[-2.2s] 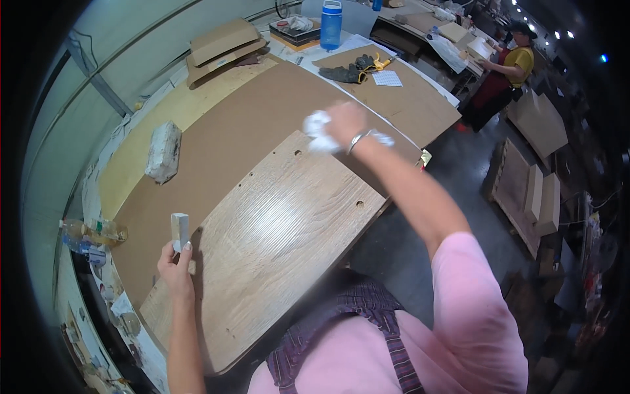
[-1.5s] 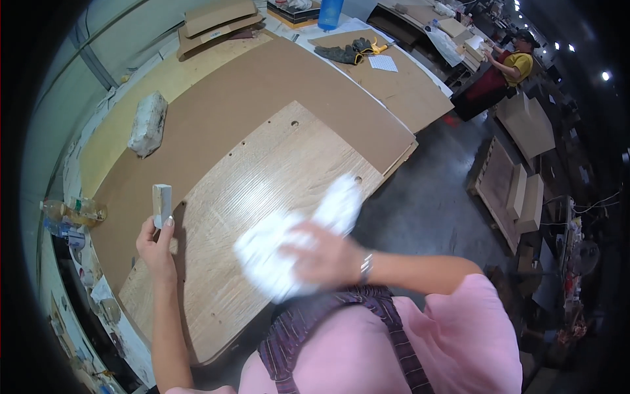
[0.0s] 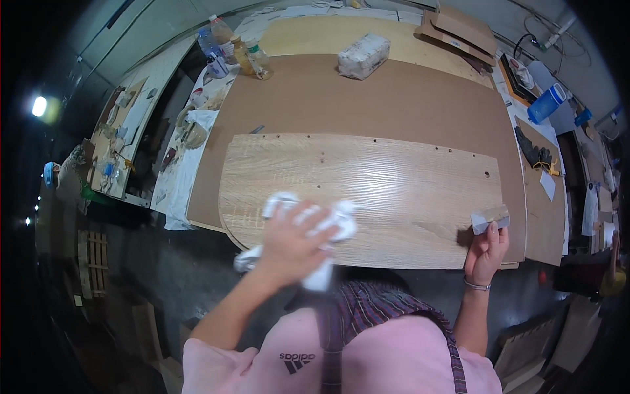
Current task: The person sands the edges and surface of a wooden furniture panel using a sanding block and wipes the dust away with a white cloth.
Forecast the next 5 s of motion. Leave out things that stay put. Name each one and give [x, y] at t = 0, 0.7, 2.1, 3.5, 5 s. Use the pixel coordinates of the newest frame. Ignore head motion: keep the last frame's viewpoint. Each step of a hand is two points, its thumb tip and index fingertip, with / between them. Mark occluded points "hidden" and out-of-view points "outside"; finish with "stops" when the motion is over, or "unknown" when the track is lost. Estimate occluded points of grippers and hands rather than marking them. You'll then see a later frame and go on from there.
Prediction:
white cloth: [307, 229] [226, 149] [318, 226] [270, 233] [393, 166]
narrow white and tan sanding block: [490, 219] [489, 218] [348, 186] [350, 242] [326, 277]
wooden panel with rounded corner: [362, 200] [362, 200] [374, 208] [362, 195] [362, 195]
left hand: [316, 245]/[325, 223] [239, 143]/[241, 134] [332, 205]/[331, 181] [330, 255]/[331, 234] [325, 280]/[306, 271]
right hand: [493, 223]/[494, 212] [494, 224]/[495, 211] [395, 259]/[396, 238] [341, 261]/[354, 218] [384, 159]/[364, 140]

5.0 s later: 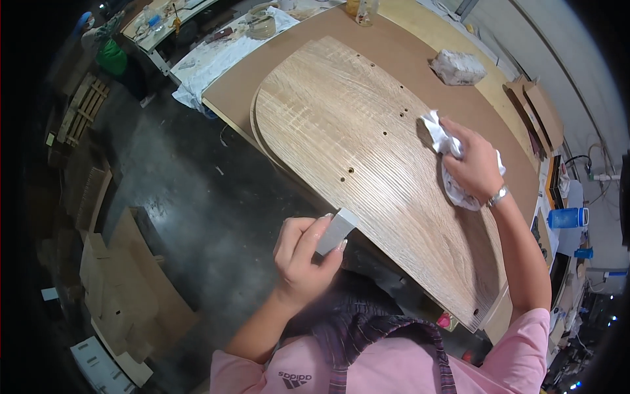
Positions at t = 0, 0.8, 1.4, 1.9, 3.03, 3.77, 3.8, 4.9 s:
white cloth: [457, 165] [432, 140] [450, 147] [449, 146] [441, 138] [536, 240] [538, 247] [386, 231]
narrow white and tan sanding block: [336, 231] [268, 189] [249, 159] [233, 103] [328, 236] [477, 327] [480, 330] [349, 111]
left hand: [329, 236]/[320, 212] [274, 199]/[260, 172] [247, 166]/[238, 139] [238, 114]/[235, 91] [331, 248]/[329, 223] [460, 330]/[478, 322] [461, 332]/[479, 325] [343, 119]/[347, 97]
right hand: [453, 154]/[447, 125] [432, 145]/[423, 115] [446, 152]/[438, 123] [446, 154]/[438, 122] [435, 144]/[432, 121] [545, 240]/[553, 225] [546, 248]/[555, 233] [367, 249]/[383, 231]

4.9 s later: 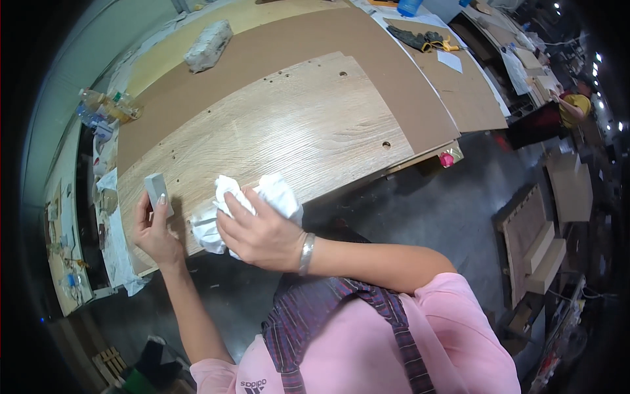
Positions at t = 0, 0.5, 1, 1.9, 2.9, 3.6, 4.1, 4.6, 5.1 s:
white cloth: [246, 210] [430, 128] [241, 145] [214, 124] stops
narrow white and tan sanding block: [159, 194] [162, 204] [173, 202] [93, 239] [108, 205] [107, 197] stops
left hand: [160, 202]/[150, 190] [166, 207]/[159, 192] [160, 214]/[171, 187] [107, 213]/[106, 213] [100, 207]/[101, 207] [101, 215]/[102, 213] [102, 214]/[103, 215] [102, 212]/[103, 214] [99, 213]/[98, 216]
right hand: [241, 236]/[231, 218] [441, 142]/[436, 121] [220, 145]/[204, 127] [93, 242]/[94, 236] [106, 202]/[109, 205] [106, 192]/[107, 197] stops

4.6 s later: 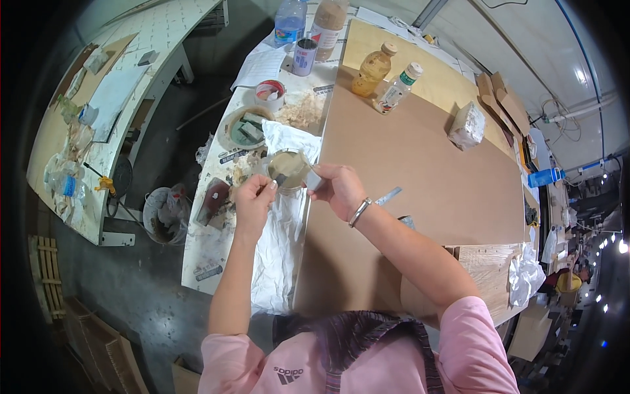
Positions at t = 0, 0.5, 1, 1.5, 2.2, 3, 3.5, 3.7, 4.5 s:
white cloth: [525, 275] [525, 275] [525, 275] [525, 275] [525, 275] [520, 274] [510, 257] [471, 236] [529, 233]
narrow white and tan sanding block: [311, 176] [310, 174] [310, 170] [319, 170] [531, 217] [550, 275] [529, 288] stops
left hand: [272, 183]/[273, 188] [282, 190]/[279, 194] [281, 203]/[282, 206] [274, 181]/[275, 185] [258, 183]/[251, 178] [510, 296]/[525, 280] [497, 288]/[510, 271] [456, 256]/[462, 237] [527, 248]/[533, 239]
right hand: [318, 168]/[309, 176] [319, 167]/[313, 173] [320, 163]/[314, 169] [331, 164]/[324, 171] [540, 221]/[531, 216] [553, 279]/[551, 271] [533, 292]/[532, 282] stops

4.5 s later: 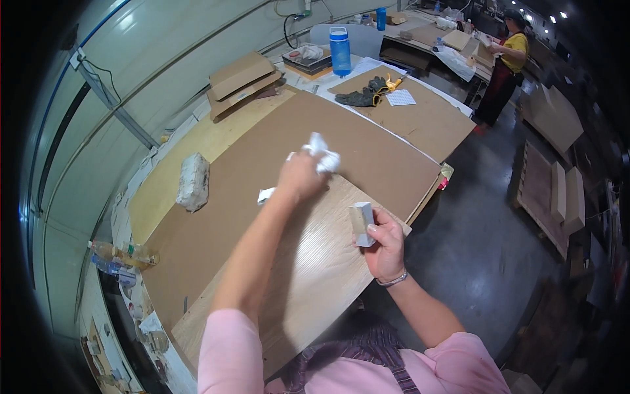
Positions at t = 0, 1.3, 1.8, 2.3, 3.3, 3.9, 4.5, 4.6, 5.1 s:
white cloth: [313, 161] [177, 344] [154, 387] outside hidden hidden [190, 349] [217, 366] outside
narrow white and tan sanding block: [362, 224] [171, 346] [134, 393] outside [299, 252] [304, 245] [304, 256] [279, 260] [186, 353]
wooden panel with rounded corner: [300, 271] [300, 277] [288, 296] [261, 263] [280, 273] stops
left hand: [325, 178]/[324, 157] [182, 358]/[166, 344] outside/[141, 393] outside [247, 324]/[238, 291] [242, 283]/[233, 255] [206, 362]/[189, 350] [235, 379]/[213, 367] outside
right hand: [374, 226]/[363, 206] [309, 330]/[283, 319] [282, 343]/[271, 340] [205, 245]/[223, 229] [293, 256]/[291, 249] [303, 246]/[305, 247] [301, 257]/[296, 250] [280, 262]/[272, 250] [191, 353]/[179, 348]

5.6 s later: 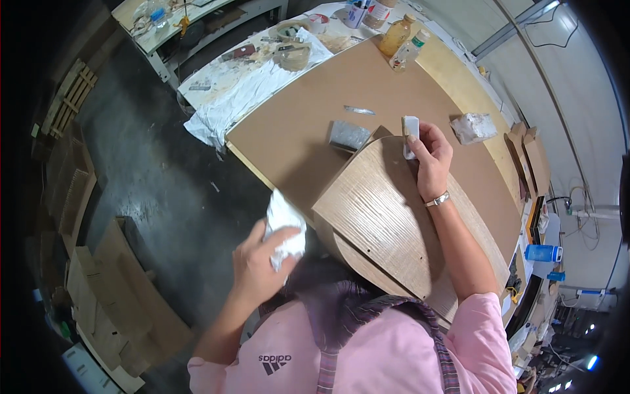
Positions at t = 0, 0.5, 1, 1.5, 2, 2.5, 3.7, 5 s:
white cloth: [285, 229] [300, 190] [308, 190] [304, 104] [299, 114] stops
narrow white and tan sanding block: [411, 137] [407, 139] [409, 139] [406, 141] [410, 143] [411, 137] [362, 157] [313, 167]
wide dark gray sanding sponge: [348, 136] [348, 136] [348, 136] [348, 136] [337, 118] [289, 216] [292, 177] [292, 177]
left hand: [293, 254]/[298, 230] [312, 230]/[307, 198] [306, 227]/[310, 202] [328, 126]/[331, 108] [335, 139]/[325, 111] [305, 238]/[282, 210] [322, 256]/[326, 240] [355, 275]/[371, 248]
right hand: [414, 136]/[413, 127] [407, 137]/[405, 128] [412, 137]/[409, 126] [408, 137]/[405, 129] [411, 140]/[409, 130] [415, 132]/[410, 127] [367, 167]/[349, 144] [323, 169]/[298, 155]

